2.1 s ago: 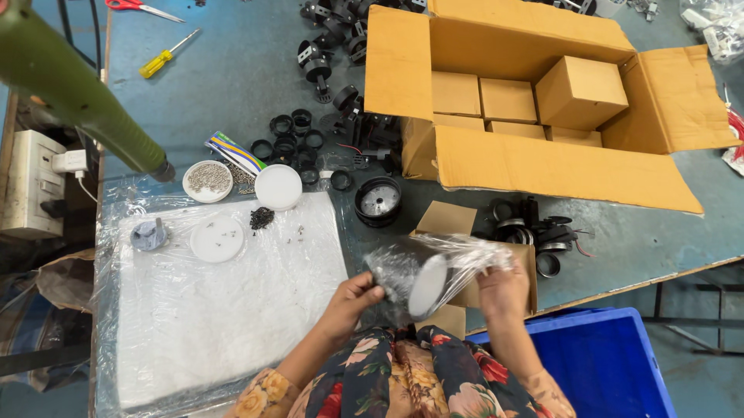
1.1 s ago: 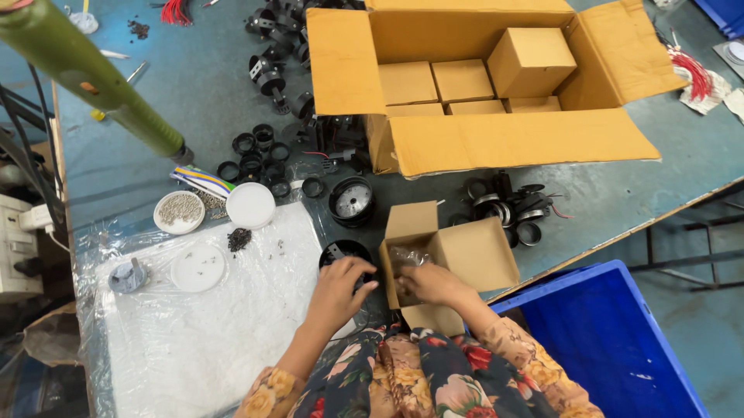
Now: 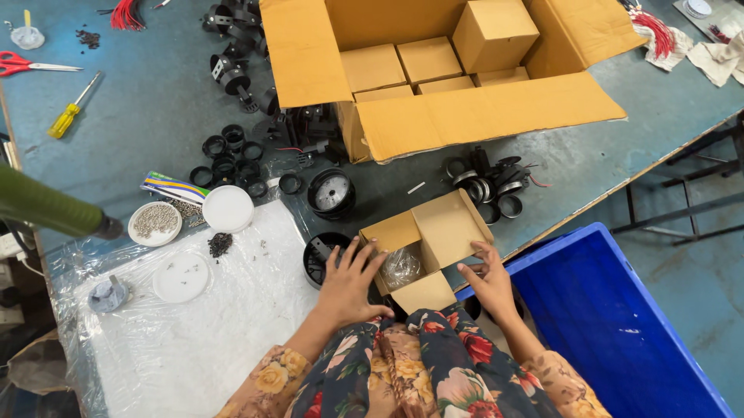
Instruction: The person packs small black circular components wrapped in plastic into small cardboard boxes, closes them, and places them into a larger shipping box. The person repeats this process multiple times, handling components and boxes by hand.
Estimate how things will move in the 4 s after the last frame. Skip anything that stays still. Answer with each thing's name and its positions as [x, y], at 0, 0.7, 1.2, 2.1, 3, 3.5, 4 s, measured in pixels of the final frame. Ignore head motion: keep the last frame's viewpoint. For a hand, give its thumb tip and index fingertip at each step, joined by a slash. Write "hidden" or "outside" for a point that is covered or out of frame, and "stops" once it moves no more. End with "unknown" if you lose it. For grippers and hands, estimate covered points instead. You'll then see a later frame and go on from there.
small cardboard box: [408, 255] [403, 248] [395, 244] [396, 246] [398, 255] stops
small cardboard box: [496, 34] [496, 34] [496, 34] [496, 34] [483, 25] [486, 28] outside
left hand: [391, 315]/[381, 256] [391, 271]/[389, 252] [385, 279]/[359, 242] [373, 282]/[370, 243] [430, 251]/[426, 219] [421, 239]/[423, 232] [426, 251]/[421, 217]
right hand: [459, 269]/[475, 244] [466, 233]/[466, 217] [392, 274]/[386, 251] [381, 300]/[380, 256] [471, 30]/outside [465, 28]/[511, 8] outside

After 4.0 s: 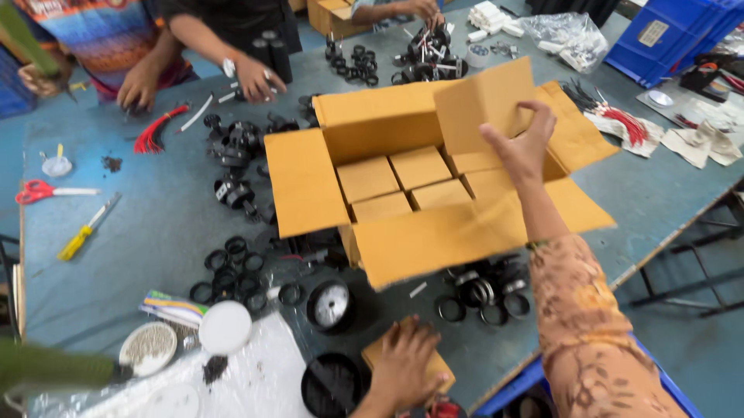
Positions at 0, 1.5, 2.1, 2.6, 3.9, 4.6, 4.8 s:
small cardboard box: [486, 107] [400, 365] [389, 367] [383, 373] [417, 401] [441, 378] [468, 408]
left hand: [443, 378]/[434, 338] [388, 401]/[386, 372] [378, 403]/[375, 378] [376, 404]/[374, 378] [391, 391]/[373, 354] [412, 385]/[401, 346] [420, 375]/[399, 340]
right hand: [482, 130]/[521, 104] [387, 352]/[391, 297] [384, 369]/[392, 294] [382, 376]/[395, 299] [465, 358]/[460, 342] [491, 337]/[479, 340] [556, 341]/[553, 333]

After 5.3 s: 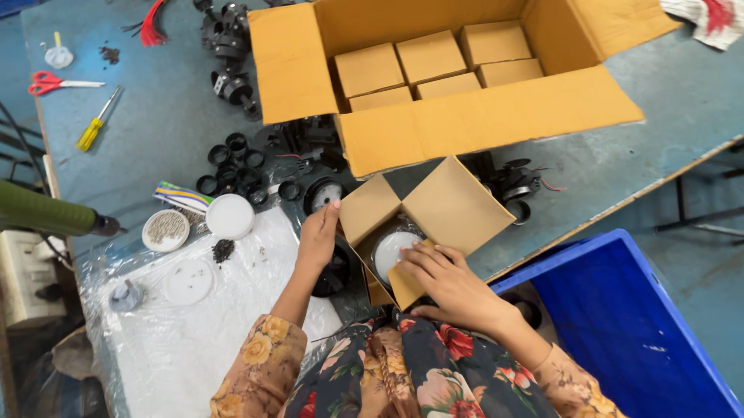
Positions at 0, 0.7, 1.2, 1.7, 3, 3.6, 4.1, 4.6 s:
small cardboard box: [401, 246] [394, 259] [393, 268] stops
black round lamp with white face: [396, 255] [396, 255] [396, 255] [400, 266] [445, 253] [425, 278] [426, 293] [440, 284]
clear plastic bag: [396, 251] [396, 251] [396, 251] [400, 261] [449, 252] [428, 277] [422, 292] [429, 285]
left hand: [337, 201]/[343, 213] [332, 226]/[345, 232] [330, 225]/[341, 238] [301, 273]/[303, 265] [341, 282]/[333, 255] [403, 301]/[407, 276] [379, 286]/[378, 282] [363, 304]/[356, 297]
right hand: [413, 312]/[401, 258] [451, 332]/[448, 318] [461, 295]/[460, 282] [406, 234]/[402, 230] [449, 215]/[439, 213] [452, 247]/[432, 238] [476, 269]/[433, 264] [496, 249]/[459, 240]

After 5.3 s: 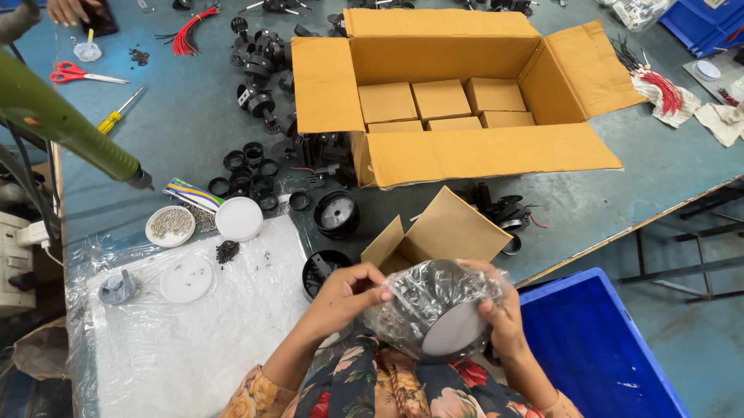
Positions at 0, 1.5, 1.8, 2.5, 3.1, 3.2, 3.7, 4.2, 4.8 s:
small cardboard box: [421, 258] [421, 258] [421, 258] [421, 258] [421, 258] [421, 258] [421, 258] [426, 278] [431, 290]
black round lamp with white face: [442, 311] [440, 294] [425, 295] [386, 270] [313, 285] [272, 271] [280, 251] [272, 256] [272, 256]
clear plastic bag: [434, 308] [421, 290] [413, 292] [378, 266] [475, 220] [475, 232] [394, 282] [402, 294] [414, 299]
left hand: [392, 296]/[388, 295] [367, 274]/[377, 278] [390, 321]/[387, 255] [358, 275]/[355, 248] [282, 286]/[274, 263] [248, 278]/[239, 265] [271, 260]/[252, 262] [404, 322]/[395, 273] [409, 325]/[405, 298]
right hand: [481, 305]/[462, 267] [465, 288]/[458, 250] [445, 296]/[442, 252] [431, 286]/[436, 276] [556, 228]/[559, 229] [565, 238]/[568, 241] [412, 315]/[404, 302] [409, 319]/[408, 310] [511, 297]/[513, 269]

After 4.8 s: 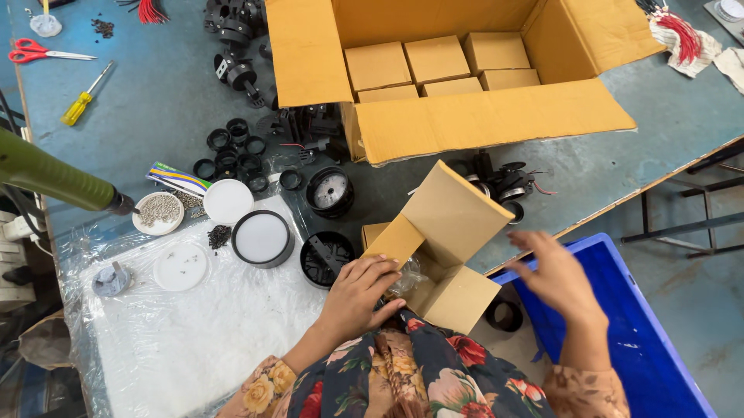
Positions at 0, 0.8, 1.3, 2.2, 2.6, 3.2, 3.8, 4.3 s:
small cardboard box: [424, 265] [419, 254] [407, 250] [408, 254] [392, 238] stops
small cardboard box: [377, 66] [377, 66] [377, 66] [377, 66] [377, 66] [365, 65] [369, 63] outside
left hand: [402, 303]/[397, 276] [399, 305]/[410, 277] [381, 297]/[364, 267] [379, 292]/[373, 267] [294, 266]/[274, 250] [262, 281]/[238, 273] stops
right hand: [508, 268]/[510, 238] [455, 263]/[475, 221] [407, 287]/[402, 271] [407, 295]/[405, 286] [445, 92]/[446, 78] [394, 87]/[359, 47] [391, 87]/[378, 38] [393, 21]/outside

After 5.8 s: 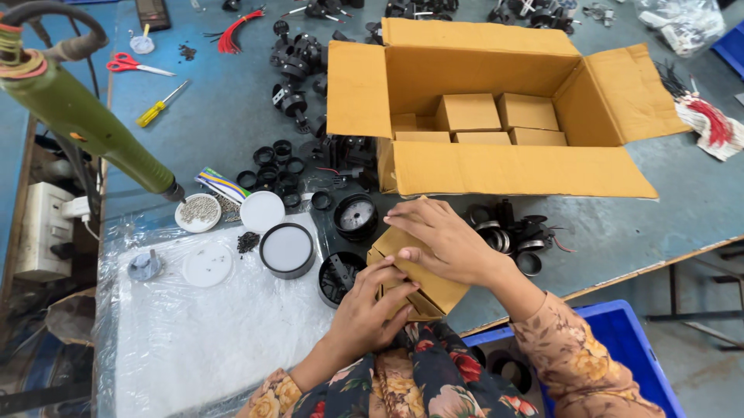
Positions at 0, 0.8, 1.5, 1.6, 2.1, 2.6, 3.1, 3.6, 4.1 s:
left hand: [409, 307]/[415, 284] [406, 298]/[409, 286] [403, 312]/[405, 292] [402, 312]/[402, 290] [388, 307]/[384, 282] [401, 315]/[400, 286] [398, 313]/[397, 292] stops
right hand: [400, 256]/[387, 223] [456, 325]/[409, 243] [446, 327]/[410, 251] [445, 327]/[410, 250] [442, 309]/[421, 228] [400, 252]/[395, 226] [390, 249]/[398, 235] [401, 237]/[405, 231] [389, 244]/[404, 239]

